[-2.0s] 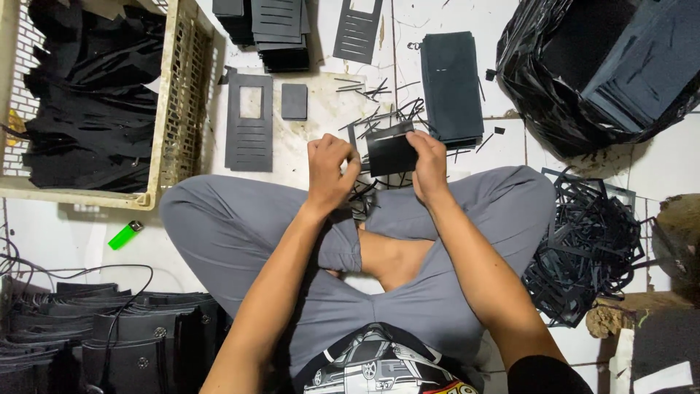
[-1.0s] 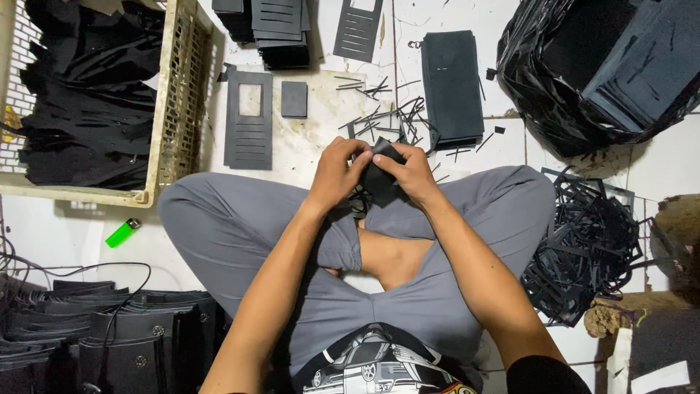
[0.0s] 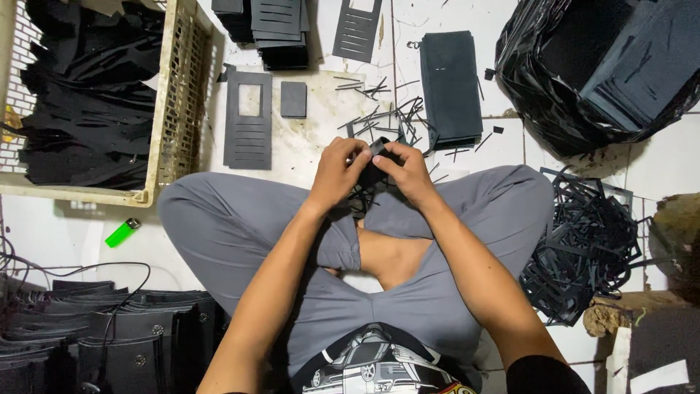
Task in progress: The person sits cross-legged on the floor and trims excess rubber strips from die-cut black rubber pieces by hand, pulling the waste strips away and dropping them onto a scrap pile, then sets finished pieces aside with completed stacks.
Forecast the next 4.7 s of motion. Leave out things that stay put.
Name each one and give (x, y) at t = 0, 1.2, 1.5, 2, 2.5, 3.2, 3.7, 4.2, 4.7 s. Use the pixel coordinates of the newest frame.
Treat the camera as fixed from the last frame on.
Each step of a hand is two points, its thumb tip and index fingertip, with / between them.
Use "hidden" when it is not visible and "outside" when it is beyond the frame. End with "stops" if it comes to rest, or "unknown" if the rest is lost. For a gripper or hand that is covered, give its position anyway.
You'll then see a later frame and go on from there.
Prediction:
black slotted rubber piece with window: (375, 162) (374, 161) (376, 159) (378, 148) (379, 154) (369, 150) (371, 155) (373, 152) (377, 147)
left hand: (370, 154)/(368, 155) (373, 148)/(370, 145) (373, 149)/(370, 151) (332, 132)/(338, 134) (374, 153)/(371, 148) (363, 150)/(364, 157) (364, 146)/(362, 137) (375, 147)/(371, 150) (362, 146)/(365, 143)
right hand: (373, 159)/(374, 160) (379, 155)/(375, 152) (382, 151)/(378, 149) (397, 139)/(391, 137) (379, 155)/(381, 148) (368, 164)/(370, 163) (375, 154)/(374, 157) (383, 149)/(380, 152) (386, 149)/(384, 138)

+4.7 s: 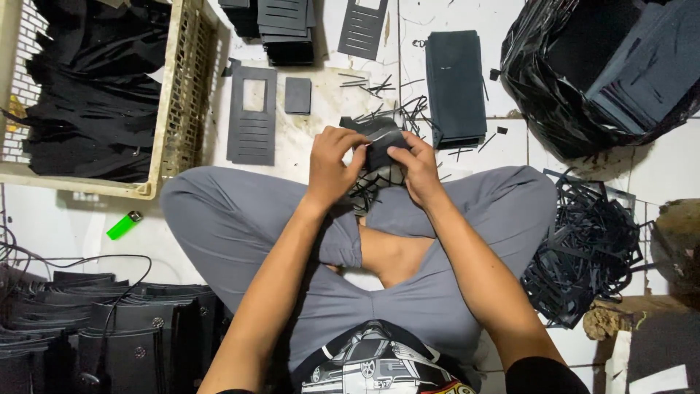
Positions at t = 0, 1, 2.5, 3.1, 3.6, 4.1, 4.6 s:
black slotted rubber piece with window: (381, 147) (369, 134) (377, 145) (373, 143) (373, 142) (397, 132) (359, 145)
left hand: (365, 145)/(368, 142) (371, 151)/(372, 154) (374, 151)/(369, 151) (366, 147)/(369, 153) (373, 151)/(369, 143) (368, 147)/(365, 149) (343, 126)/(352, 138)
right hand: (390, 149)/(388, 137) (374, 164)/(374, 160) (375, 150)/(377, 151) (366, 162)/(366, 162) (384, 146)/(374, 146) (427, 125)/(419, 125) (374, 166)/(380, 173)

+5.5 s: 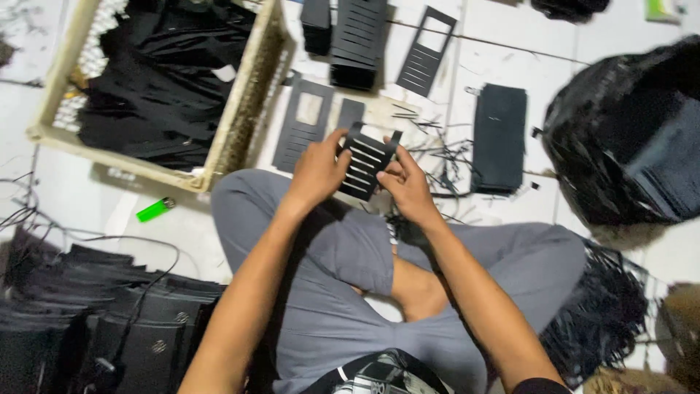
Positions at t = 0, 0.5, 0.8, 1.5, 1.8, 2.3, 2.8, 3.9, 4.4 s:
black slotted rubber piece with window: (365, 164) (296, 133) (298, 133) (305, 127) (305, 134) stops
tangled bunch of black rubber offcuts: (437, 170) (437, 170) (437, 170) (437, 170) (437, 170) (411, 198) (408, 193) (410, 204) (404, 203)
left hand: (347, 154)/(346, 135) (272, 142)/(272, 138) (272, 135)/(272, 130) (289, 130)/(282, 127) (374, 177)/(375, 162) (385, 209)/(396, 193) (394, 239)/(364, 224) (390, 213)/(377, 192) (389, 199)/(387, 184)
right hand: (380, 176)/(387, 139) (303, 151)/(313, 131) (307, 149)/(315, 130) (410, 194)/(402, 183) (453, 205)/(461, 186) (426, 233)/(419, 217) (442, 174)/(439, 139) (436, 189)/(444, 167) (424, 200)/(415, 187)

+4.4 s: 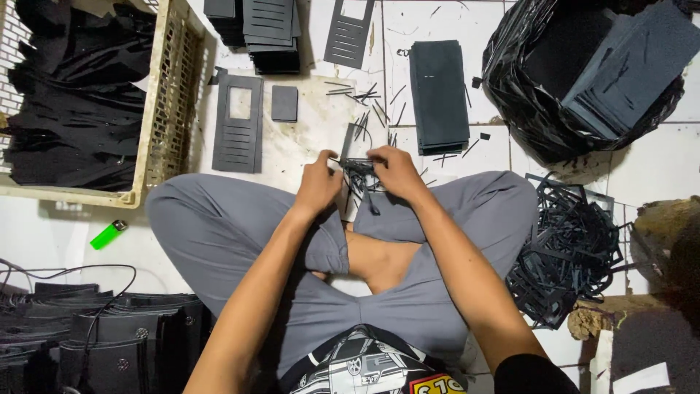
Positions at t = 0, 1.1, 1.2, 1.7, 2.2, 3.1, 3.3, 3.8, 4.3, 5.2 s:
tangled bunch of black rubber offcuts: (359, 175) (515, 208) (563, 235) (613, 288) hidden hidden hidden hidden hidden hidden
small pinch of thin rubber strips: hidden hidden hidden (398, 183) (398, 183) (361, 167) (355, 165) (388, 162) (398, 164) (397, 164)
left hand: (339, 173)/(336, 159) (501, 220)/(513, 194) (546, 244)/(561, 220) (571, 271)/(577, 258) (363, 224)/(359, 206) (324, 193)/(315, 185) (324, 200)/(319, 193) (337, 194)/(334, 186) (339, 204)/(337, 201) (340, 203)/(334, 194)
right hand: (378, 167)/(367, 156) (508, 226)/(525, 200) (555, 249)/(573, 227) (629, 307)/(641, 298) (447, 246)/(467, 214) (356, 185)/(368, 164) (357, 175)/(362, 173) (388, 173)/(388, 173) (399, 175)/(399, 177) (397, 176)/(398, 177)

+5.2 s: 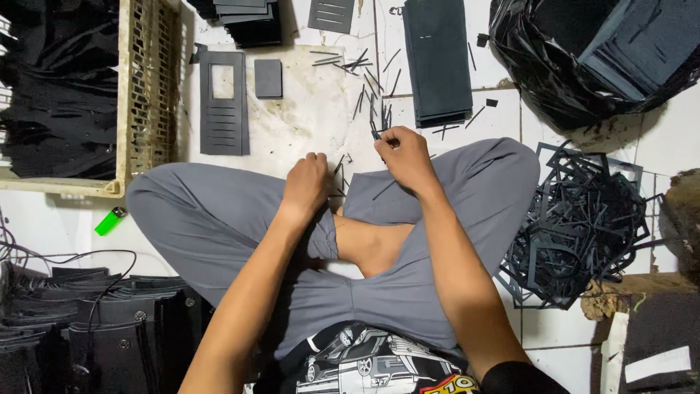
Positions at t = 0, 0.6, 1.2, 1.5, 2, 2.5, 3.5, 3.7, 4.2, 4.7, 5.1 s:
small pinch of thin rubber strips: (376, 132) (376, 134) (377, 134) (375, 134) (368, 138) (359, 145) (549, 205) hidden hidden hidden hidden
left hand: (325, 177)/(319, 168) (332, 170)/(332, 167) (343, 180)/(349, 167) (347, 176)/(349, 177) (327, 166)/(328, 166) (327, 172)/(333, 164) (542, 208)/(536, 200) (604, 215)/(605, 197) (419, 199)/(415, 181) (388, 177)/(390, 177) (357, 113)/(358, 106)
right hand: (378, 146)/(380, 147) (379, 145)/(381, 145) (379, 145)/(381, 146) (379, 145)/(381, 145) (372, 151)/(375, 149) (365, 157)/(368, 156) (545, 200)/(550, 196) (657, 249)/(661, 245) (489, 204)/(500, 188) (416, 156)/(415, 147) (382, 135)/(400, 119)

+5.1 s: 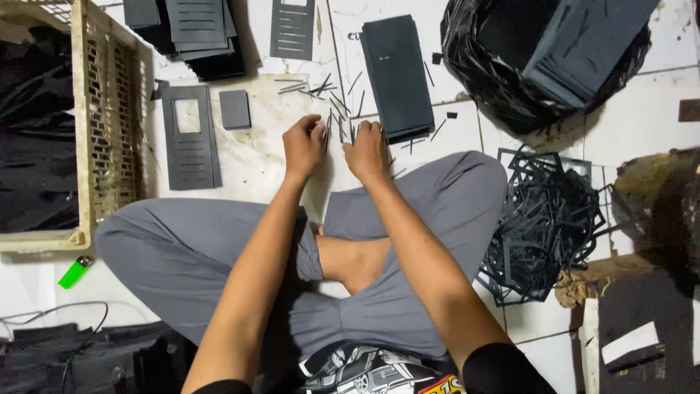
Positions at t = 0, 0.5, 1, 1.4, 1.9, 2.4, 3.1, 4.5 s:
loose bunch of thin rubber strips: (338, 120) (340, 122) (343, 123) (343, 121) (325, 137) (337, 132) (336, 134) (330, 133)
left hand: (320, 126)/(321, 119) (309, 121)/(317, 113) (309, 127)/(320, 119) (308, 132)/(319, 122) (305, 133)/(312, 120) (311, 135)/(314, 123) (313, 137)/(315, 127) (302, 126)/(310, 124)
right hand: (347, 146)/(363, 129) (352, 133)/(359, 129) (353, 133)/(359, 131) (350, 123)/(349, 126) (336, 142)/(316, 121) (351, 143)/(343, 124) (357, 135)/(359, 114) (340, 145)/(333, 121)

